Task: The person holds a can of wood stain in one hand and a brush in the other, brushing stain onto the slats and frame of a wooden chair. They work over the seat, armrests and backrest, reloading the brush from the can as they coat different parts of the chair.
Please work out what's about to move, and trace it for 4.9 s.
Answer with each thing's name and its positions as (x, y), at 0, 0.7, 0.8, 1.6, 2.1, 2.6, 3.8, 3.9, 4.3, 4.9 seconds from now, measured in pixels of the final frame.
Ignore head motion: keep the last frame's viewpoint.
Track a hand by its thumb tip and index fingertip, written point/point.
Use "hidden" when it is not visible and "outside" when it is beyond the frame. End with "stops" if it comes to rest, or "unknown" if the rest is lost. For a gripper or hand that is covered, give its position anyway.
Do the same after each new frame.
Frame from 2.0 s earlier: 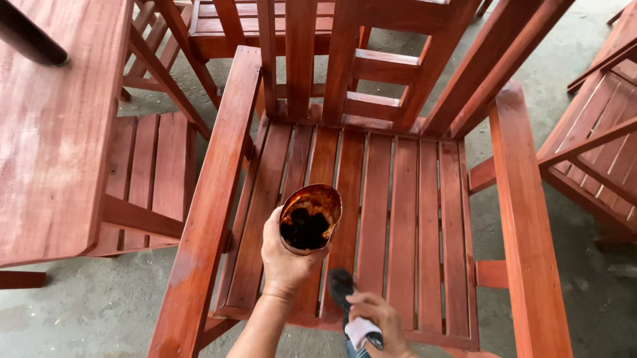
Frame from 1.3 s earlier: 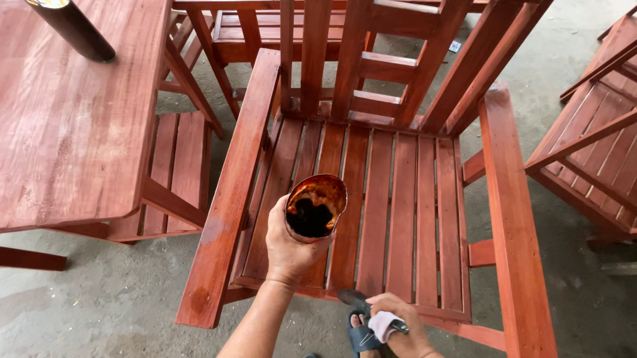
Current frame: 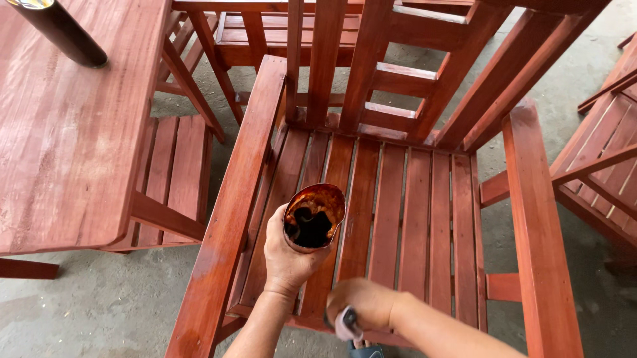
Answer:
cut-open can of wood stain: (314, 218) (302, 191) (302, 186) (293, 182) (314, 201) (341, 206) (337, 199) (335, 196) (334, 186) (342, 206)
paintbrush with cloth-wrapped handle: (346, 322) (361, 177) (361, 166) (346, 193) (397, 166) (361, 223) (391, 225) (391, 208) (393, 163) (391, 218)
left hand: (329, 240)/(294, 204) (318, 208)/(285, 178) (319, 204)/(284, 175) (312, 197)/(274, 171) (327, 219)/(292, 182) (357, 228)/(327, 191) (351, 220)/(320, 188) (349, 215)/(319, 183) (350, 205)/(319, 175) (358, 228)/(325, 194)
right hand: (346, 328)/(340, 329) (362, 178)/(358, 176) (361, 166)/(357, 165) (345, 195)/(339, 193) (390, 171)/(389, 175) (353, 223)/(355, 223) (386, 242)/(389, 236) (385, 220)/(387, 216) (392, 165)/(388, 162) (389, 224)/(387, 218)

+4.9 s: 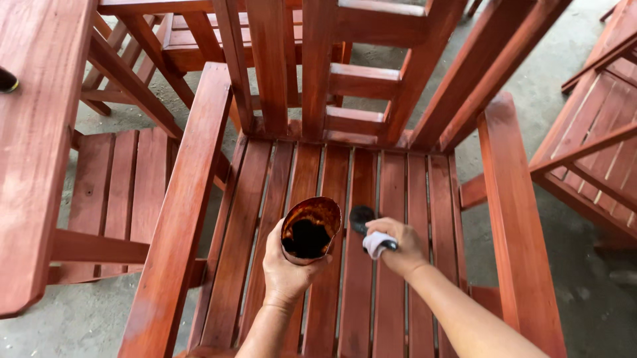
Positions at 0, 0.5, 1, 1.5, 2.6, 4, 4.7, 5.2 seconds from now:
cut-open can of wood stain: (311, 231) (311, 268) (298, 274) (316, 234) (303, 192) (297, 257) (296, 274) (303, 269)
paintbrush with cloth-wrapped handle: (372, 234) (368, 342) outside (378, 232) (364, 198) (340, 349) outside outside
left hand: (329, 255)/(290, 218) (331, 299)/(290, 251) (315, 306)/(276, 257) (332, 261)/(296, 219) (324, 212)/(286, 180) (319, 286)/(277, 242) (321, 306)/(271, 257) (325, 301)/(277, 255)
right hand: (371, 240)/(368, 234) outside/(368, 351) outside (377, 237)/(373, 234) (362, 204)/(360, 201) outside outside outside

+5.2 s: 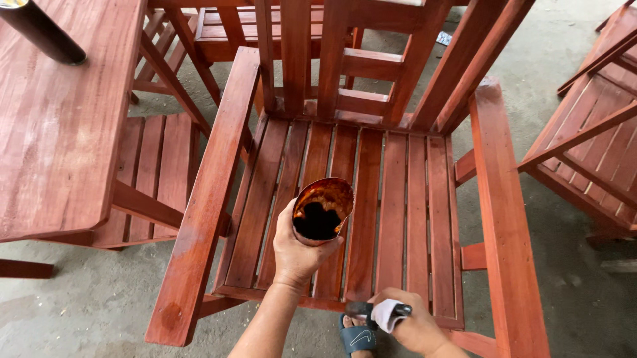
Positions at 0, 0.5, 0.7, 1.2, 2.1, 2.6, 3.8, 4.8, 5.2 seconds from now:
cut-open can of wood stain: (321, 211) (322, 207) (322, 208) (327, 210) (327, 207) (321, 208) (325, 194) (306, 170) (314, 172)
paintbrush with cloth-wrapped handle: (379, 312) (365, 273) (363, 326) (372, 272) (374, 314) (381, 246) (370, 262) (383, 144) (387, 151)
left hand: (339, 237)/(300, 199) (340, 233)/(302, 194) (339, 235)/(302, 197) (344, 236)/(308, 198) (343, 232)/(307, 194) (339, 234)/(303, 195) (342, 215)/(308, 182) (324, 185)/(290, 162) (332, 189)/(299, 162)
right hand: (379, 310)/(377, 306) (358, 277)/(357, 264) (364, 335)/(359, 327) (363, 272)/(364, 269) (370, 320)/(370, 314) (374, 250)/(375, 241) (366, 271)/(364, 265) (382, 143)/(380, 142) (386, 149)/(383, 147)

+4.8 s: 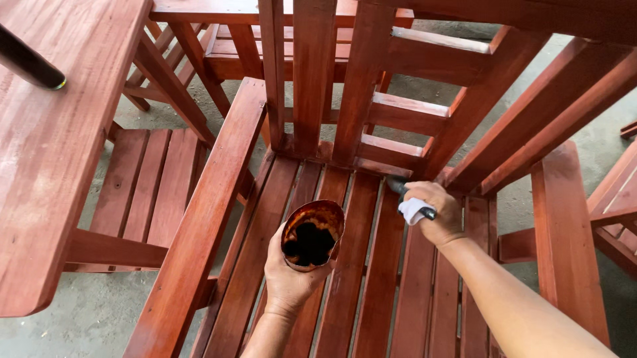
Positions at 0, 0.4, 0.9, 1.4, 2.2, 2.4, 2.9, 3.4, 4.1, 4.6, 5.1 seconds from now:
cut-open can of wood stain: (312, 235) (322, 239) (344, 264) (327, 288) (304, 232) (302, 226) (307, 230) (313, 259) (314, 266) (308, 228) (308, 221)
paintbrush with cloth-wrapped handle: (411, 203) (415, 208) (400, 317) outside (374, 233) (381, 201) (376, 212) (352, 346) outside (394, 229) (402, 182)
left hand: (333, 259)/(294, 222) (343, 264)/(304, 223) (359, 297)/(323, 244) (346, 324)/(307, 267) (324, 257)/(285, 216) (320, 251)/(286, 211) (325, 257)/(289, 216) (333, 293)/(292, 240) (334, 298)/(296, 246) (328, 253)/(290, 212) (326, 246)/(289, 207)
right hand: (411, 201)/(408, 200) (414, 205)/(411, 203) (394, 323)/(391, 311) outside (373, 224)/(367, 223) (380, 199)/(376, 194) (374, 212)/(368, 208) outside outside/(354, 345) (387, 228)/(399, 219) (387, 182)/(404, 174)

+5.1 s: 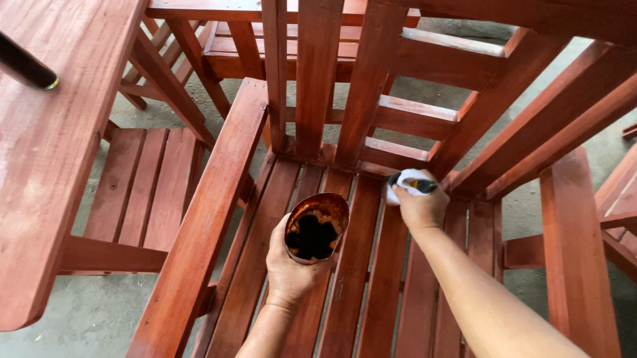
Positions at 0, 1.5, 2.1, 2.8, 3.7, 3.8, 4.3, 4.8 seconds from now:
cut-open can of wood stain: (316, 228) (346, 316) (360, 301) (349, 274) (360, 233) (367, 236) (381, 280) (381, 308)
paintbrush with cloth-wrapped handle: (410, 185) outside outside (432, 333) (447, 216) (443, 227) (428, 350) outside
left hand: (334, 253)/(296, 213) (357, 338)/(328, 284) (373, 345)/(350, 279) (364, 308)/(335, 254) (378, 262)/(347, 216) (382, 266)/(351, 219) (396, 321)/(361, 256) (395, 354)/(362, 279)
right hand: (395, 185)/(413, 177) outside outside (424, 350)/(426, 341) (448, 213)/(442, 208) (441, 230)/(437, 222) outside/(422, 352) outside

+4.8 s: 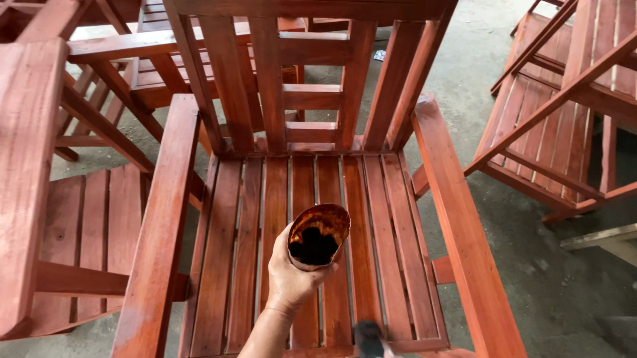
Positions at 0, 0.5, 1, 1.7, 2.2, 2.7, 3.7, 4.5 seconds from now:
cut-open can of wood stain: (318, 237) (315, 227) (304, 195) (304, 193) (298, 198) (296, 201) (322, 236) (245, 227)
paintbrush with cloth-wrapped handle: (371, 342) (380, 271) (371, 191) (366, 169) (363, 174) (351, 198) (358, 333) (298, 324)
left hand: (335, 264)/(301, 222) (331, 252)/(298, 216) (320, 215)/(288, 186) (323, 212)/(290, 184) (315, 217)/(283, 190) (315, 220)/(281, 192) (343, 261)/(302, 223) (267, 249)/(225, 218)
right hand: (380, 350)/(376, 340) (382, 287)/(379, 272) (371, 196)/(369, 190) (366, 169)/(363, 167) (363, 175)/(359, 171) (354, 202)/(350, 204) (370, 354)/(369, 353) (297, 339)/(296, 322)

